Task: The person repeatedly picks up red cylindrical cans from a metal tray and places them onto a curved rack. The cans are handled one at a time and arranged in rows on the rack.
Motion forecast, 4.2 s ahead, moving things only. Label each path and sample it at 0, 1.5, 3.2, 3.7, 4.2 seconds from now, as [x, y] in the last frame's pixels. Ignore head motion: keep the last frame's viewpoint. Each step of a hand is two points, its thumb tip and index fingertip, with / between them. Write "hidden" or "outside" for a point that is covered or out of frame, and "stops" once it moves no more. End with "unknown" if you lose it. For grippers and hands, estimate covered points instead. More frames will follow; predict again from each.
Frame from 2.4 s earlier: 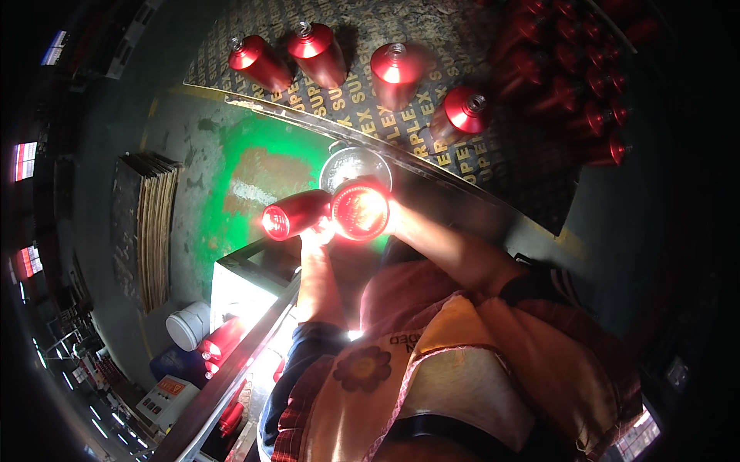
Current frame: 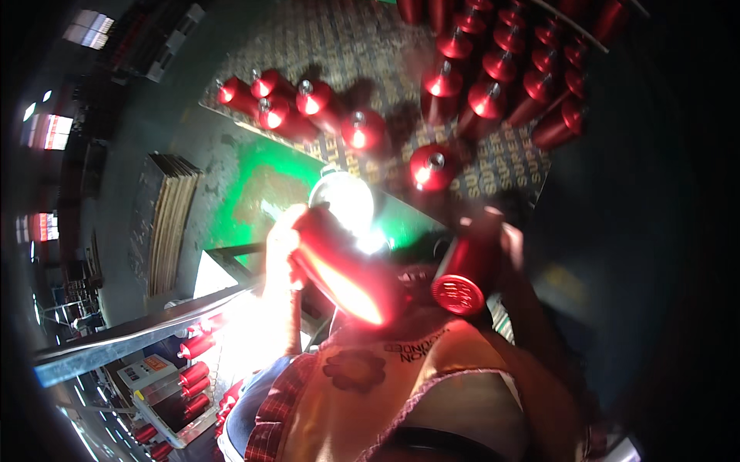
red metal bottle: [432, 169] [432, 169] [393, 270] [317, 398] [240, 400]
red metal bottle: [365, 135] [365, 135] [322, 328] [280, 415] [206, 451]
red metal bottle: [345, 268] [310, 206] [314, 356] [299, 439] outside
red metal bottle: [468, 268] [490, 233] [420, 308] [341, 402] [259, 407]
left hand: [293, 231]/[309, 206] [296, 193]/[293, 178] [329, 346]/[329, 331] [283, 421]/[279, 418] outside/[203, 461]
right hand: [502, 228]/[480, 216] [519, 221]/[520, 197] [418, 286]/[416, 275] [327, 398]/[319, 392] [246, 404]/[240, 398]

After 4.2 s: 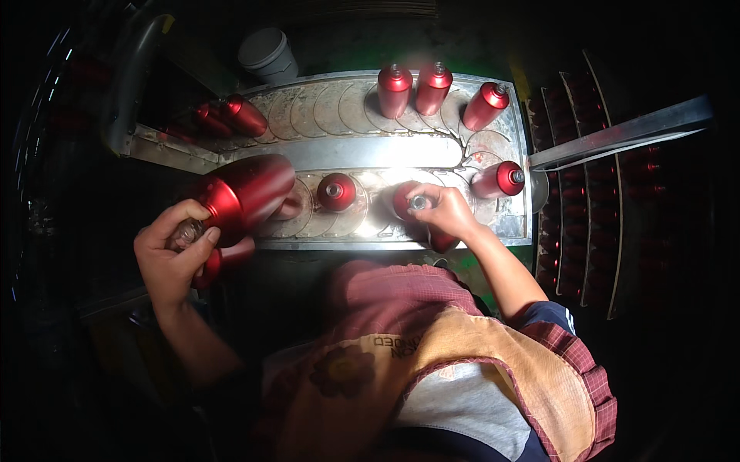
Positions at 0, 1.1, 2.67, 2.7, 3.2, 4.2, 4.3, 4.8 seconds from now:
red metal bottle: [642, 229] [642, 229] [642, 229] [642, 229] [644, 238] [558, 162] [552, 158] [548, 151]
red metal bottle: [645, 252] [645, 252] [645, 252] [645, 252] [644, 260] [625, 193] [619, 189] [615, 190]
left hand: [213, 230]/[206, 209] [236, 71]/[238, 66] [651, 221]/[645, 232] [655, 217]/[649, 226] [657, 246]/[663, 245] [573, 157]/[585, 166] [569, 156]/[579, 163] [561, 153]/[572, 162]
right hand: [414, 214]/[413, 200] [564, 173]/[572, 157] [634, 312]/[637, 307] [640, 307]/[642, 303] [654, 256]/[662, 250] [637, 191]/[632, 180] [630, 183]/[625, 175] [626, 180]/[623, 173]

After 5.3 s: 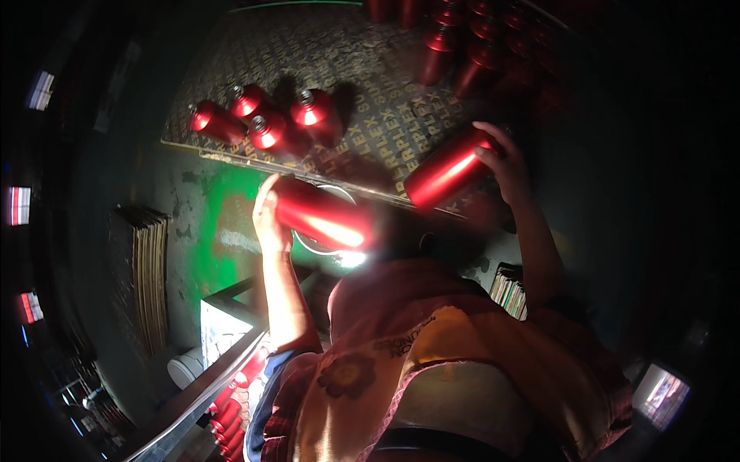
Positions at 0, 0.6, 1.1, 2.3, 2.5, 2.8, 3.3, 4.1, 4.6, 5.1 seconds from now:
red metal bottle: [320, 215] [415, 148] [415, 148] [415, 148] [415, 148] [415, 148] [415, 148] [415, 148] [424, 151] [402, 231]
red metal bottle: [451, 169] [480, 163] [480, 163] [480, 163] [480, 163] [480, 163] [480, 163] [480, 163] [479, 162] [477, 196]
red metal bottle: [436, 49] [436, 49] [433, 49] [255, 230] [250, 240] [250, 246] [332, 158] [348, 140] [381, 168] [350, 366]
red metal bottle: [545, 98] [545, 98] [545, 97] [290, 156] [278, 164] [314, 169] [574, 140] [518, 144] [516, 209] [503, 233]
left hand: [273, 194]/[278, 176] [421, 159]/[429, 134] [443, 65]/[452, 47] [257, 230]/[268, 214] [255, 235]/[266, 220] [249, 239]/[262, 225] [332, 157]/[328, 136] [361, 114]/[363, 102] [429, 159]/[434, 138] [399, 256]/[395, 239]
right hand: [475, 150]/[472, 122] [500, 175]/[498, 157] [532, 102]/[537, 87] [295, 165]/[276, 181] [280, 169]/[261, 190] [318, 155]/[285, 177] [610, 137]/[612, 118] [513, 124]/[512, 110] [492, 177]/[491, 148] [492, 204]/[497, 192]

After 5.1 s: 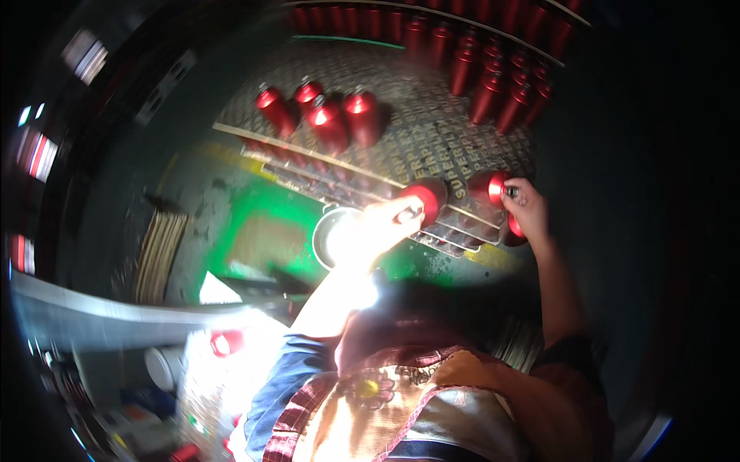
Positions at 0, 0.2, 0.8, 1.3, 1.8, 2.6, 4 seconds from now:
red metal bottle: [423, 201] [390, 316] outside [172, 434] [187, 418] [184, 436] hidden
red metal bottle: [490, 188] [471, 251] [313, 454] [170, 422] [192, 409] [173, 417] hidden
red metal bottle: [353, 337] [327, 411] outside [189, 457] [192, 435] [186, 449] hidden
red metal bottle: [515, 229] [498, 282] [348, 452] [188, 424] [203, 407] [195, 425] hidden
left hand: [419, 223]/[417, 208] [392, 337]/[384, 322] outside [166, 441]/[161, 433] [181, 425]/[174, 415] [162, 443]/[161, 439] [234, 419]/[217, 411]
right hand: [504, 199]/[507, 188] [491, 256]/[491, 242] [338, 446]/[319, 440] [168, 420]/[161, 414] [186, 403]/[181, 400] [180, 412]/[168, 403] [224, 417]/[212, 409]

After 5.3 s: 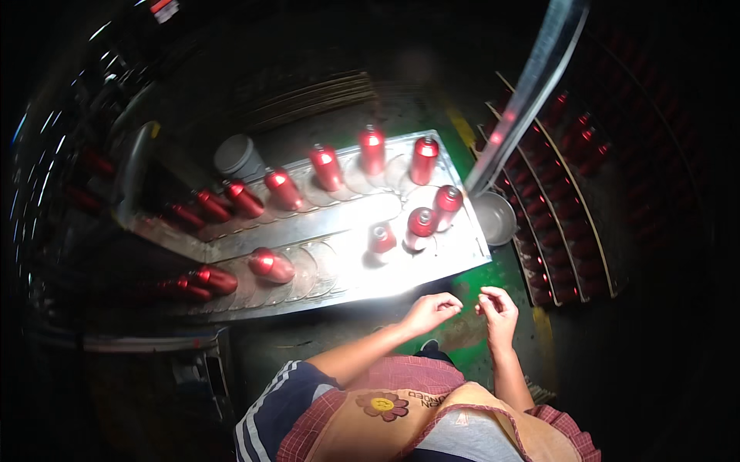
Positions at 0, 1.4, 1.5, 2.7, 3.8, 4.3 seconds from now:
red metal bottle: hidden [665, 192] [664, 193] [519, 168] [626, 148] [631, 155]
red metal bottle: hidden [672, 211] [672, 211] [606, 154] [652, 180] [653, 182]
left hand: [456, 310]/[459, 308] [664, 203]/[672, 197] [663, 204]/[671, 199] [516, 163]/[529, 169] [626, 158]/[630, 150] [644, 148]/[649, 144]
right hand: [481, 298]/[482, 291] [669, 219]/[675, 209] [669, 216]/[674, 206] [605, 153]/[595, 145] [648, 180]/[651, 170] [676, 207]/[682, 199]

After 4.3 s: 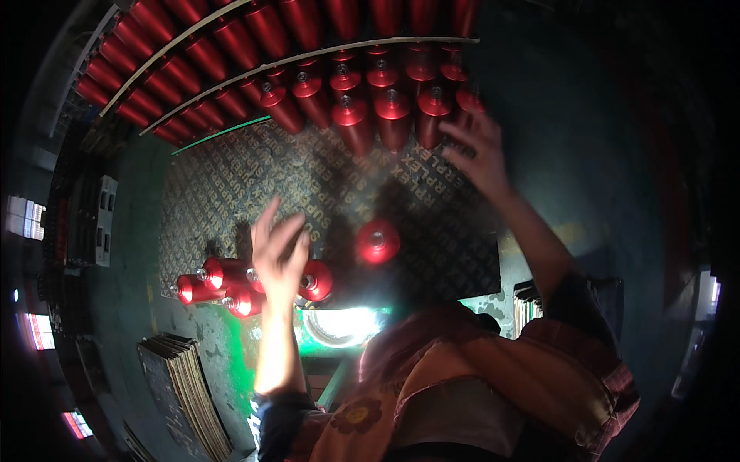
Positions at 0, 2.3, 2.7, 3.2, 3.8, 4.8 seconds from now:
red metal bottle: [353, 122] [228, 380] [225, 232] hidden hidden hidden
red metal bottle: [467, 110] [412, 344] [484, 222] [444, 175] [460, 182] [460, 182]
red metal bottle: [393, 117] [393, 117] [393, 117] [393, 117] [387, 110] [245, 285]
red metal bottle: [432, 114] [432, 114] [432, 114] [432, 114] [428, 104] [383, 208]
left hand: [309, 239]/[304, 219] [228, 374]/[230, 355] [182, 239]/[170, 220] [309, 178]/[306, 161] [392, 132]/[399, 105] [174, 300]/[172, 264]
right hand: [444, 162]/[441, 134] [385, 292]/[361, 299] [509, 208]/[508, 174] [412, 205]/[409, 185] [410, 124]/[404, 98] [449, 169]/[429, 117]

